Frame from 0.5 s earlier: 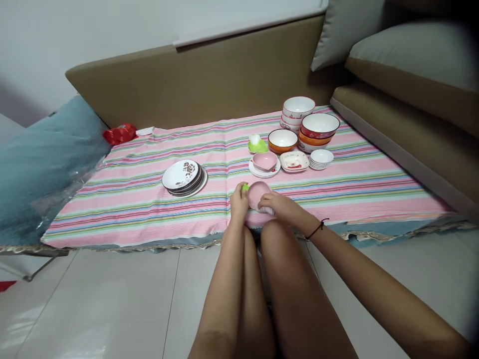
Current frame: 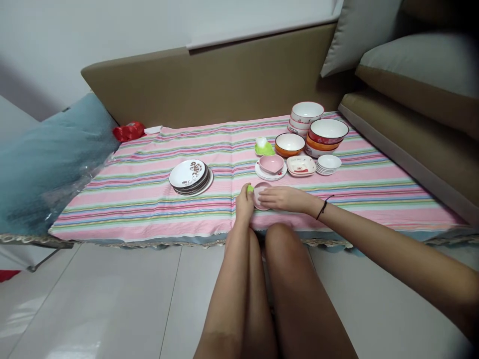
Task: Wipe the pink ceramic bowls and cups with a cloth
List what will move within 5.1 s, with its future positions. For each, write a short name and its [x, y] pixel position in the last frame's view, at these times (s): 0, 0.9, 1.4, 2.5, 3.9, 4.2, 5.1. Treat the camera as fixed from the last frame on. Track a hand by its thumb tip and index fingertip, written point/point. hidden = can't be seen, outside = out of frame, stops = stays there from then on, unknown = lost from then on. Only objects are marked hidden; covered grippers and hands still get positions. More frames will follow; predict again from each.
pink bowl with green leaf handle: [261, 194] [264, 196] [264, 196] [261, 195] [257, 191] [254, 189] [243, 168]
pale wiping cloth: [260, 202] [273, 203] [291, 198] [269, 206] [273, 190] [275, 192] [251, 163]
right hand: [270, 202]/[261, 204] [274, 205]/[266, 200] [296, 196]/[283, 193] [270, 208]/[262, 205] [262, 189]/[261, 184] [269, 180]/[268, 177] [251, 165]/[243, 155]

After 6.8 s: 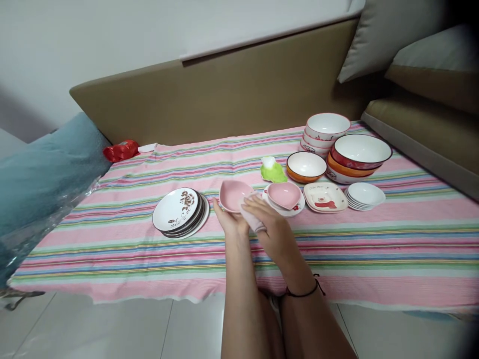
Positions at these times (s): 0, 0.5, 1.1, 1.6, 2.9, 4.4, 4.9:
pink bowl with green leaf handle: [235, 196] [230, 197] [240, 195] [243, 196] [230, 195] [256, 205] [246, 200]
pale wiping cloth: [252, 214] [265, 215] [259, 213] [261, 211] [272, 218] [288, 201] [273, 200]
left hand: [217, 194]/[232, 184] [211, 193]/[223, 181] [220, 189]/[229, 180] [227, 187]/[235, 181] [211, 193]/[223, 182] [240, 189]/[239, 204] [223, 190]/[229, 195]
right hand: [261, 224]/[241, 204] [274, 221]/[255, 209] [267, 222]/[249, 198] [268, 217]/[251, 199] [268, 218]/[256, 210] [284, 198]/[281, 189] [272, 205]/[263, 188]

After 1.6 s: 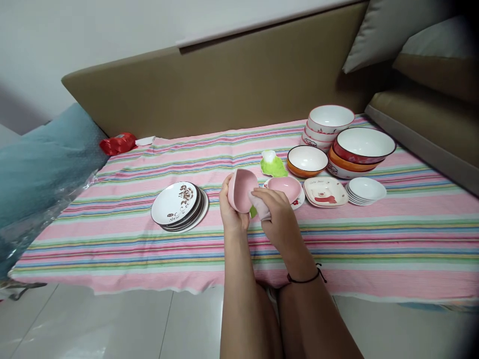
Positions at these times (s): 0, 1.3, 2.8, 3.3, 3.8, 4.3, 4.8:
pink bowl with green leaf handle: [242, 190] [229, 189] [256, 200] [245, 194] [241, 196] stops
pale wiping cloth: [260, 205] [272, 212] [288, 195] [273, 195] [275, 191] [279, 196] [278, 200]
left hand: [227, 181]/[234, 175] [210, 187]/[222, 176] [239, 183]/[238, 198] [222, 184]/[228, 189] [219, 185]/[230, 185] stops
right hand: [267, 212]/[250, 193] [268, 213]/[255, 205] [284, 192]/[282, 183] [272, 200]/[263, 182] [272, 186]/[278, 181] [272, 196]/[279, 190] [274, 201]/[278, 194]

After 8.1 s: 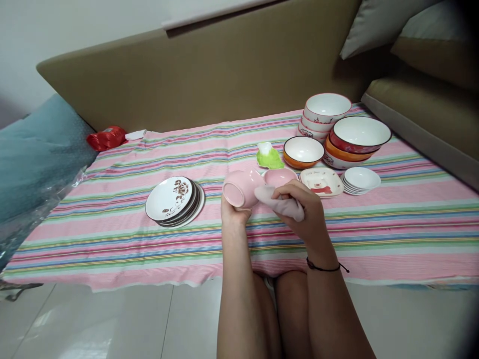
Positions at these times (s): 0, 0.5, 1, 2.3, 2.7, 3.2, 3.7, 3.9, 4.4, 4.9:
pink bowl with green leaf handle: [242, 189] [245, 190] [249, 192] [251, 203] [234, 202] [242, 191] [244, 191] [245, 186] stops
pale wiping cloth: [280, 202] [289, 191] [294, 186] [286, 200] [297, 195] [282, 195] [283, 191] [284, 193] stops
left hand: [233, 183]/[236, 180] [230, 182]/[234, 181] [231, 181]/[237, 184] [238, 179]/[235, 195] [213, 182]/[218, 193] [219, 186]/[229, 184] [221, 182]/[234, 177] [227, 183]/[236, 174] [231, 183]/[235, 173] [231, 182]/[236, 175]
right hand: [276, 204]/[274, 201] [280, 192]/[287, 186] [290, 184]/[299, 180] [279, 198]/[284, 195] [290, 192]/[300, 195] [275, 193]/[282, 189] [275, 192]/[285, 193] [279, 192]/[289, 194] [276, 196]/[276, 188] [277, 193]/[277, 188]

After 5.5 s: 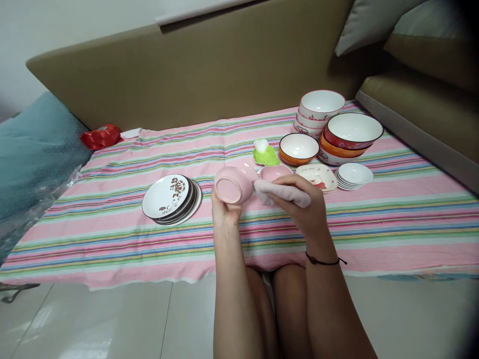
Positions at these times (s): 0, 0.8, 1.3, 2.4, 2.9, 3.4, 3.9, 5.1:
pale wiping cloth: [279, 193] [273, 177] [264, 182] [253, 187] [261, 182] [265, 183] [250, 181] [244, 177]
left hand: [218, 182]/[225, 175] [215, 174]/[228, 189] [205, 177]/[217, 187] [202, 178]/[210, 181] [205, 175]/[216, 185] [209, 174]/[222, 185] [221, 172]/[234, 187] [234, 173]/[245, 180]
right hand: [273, 191]/[275, 184] [269, 181]/[267, 161] [258, 186]/[259, 169] [248, 195]/[246, 172] [258, 186]/[256, 170] [265, 182]/[262, 167] [248, 189]/[241, 164] [242, 186]/[231, 165]

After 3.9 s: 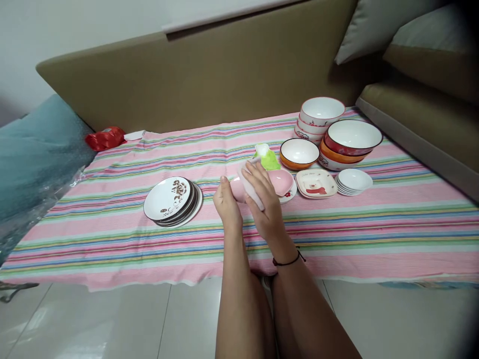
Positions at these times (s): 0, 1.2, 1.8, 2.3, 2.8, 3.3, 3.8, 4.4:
pink bowl with green leaf handle: [237, 187] [237, 183] hidden hidden [227, 182] [229, 174] [235, 172] [250, 187]
pale wiping cloth: [251, 185] [246, 181] [245, 182] [246, 184] [231, 189] [247, 179] [251, 176] [272, 172]
left hand: [224, 176]/[236, 190] [236, 177]/[247, 183] [223, 180]/[248, 170] [223, 181]/[252, 169] [208, 183]/[227, 173] [214, 183]/[222, 166] [221, 180]/[229, 166] [230, 178]/[240, 185]
right hand: [250, 192]/[244, 168] [244, 189]/[233, 169] [244, 191]/[231, 172] [245, 190]/[232, 176] [236, 203]/[217, 196] [245, 190]/[243, 164] [249, 186]/[259, 157] [264, 179]/[270, 159]

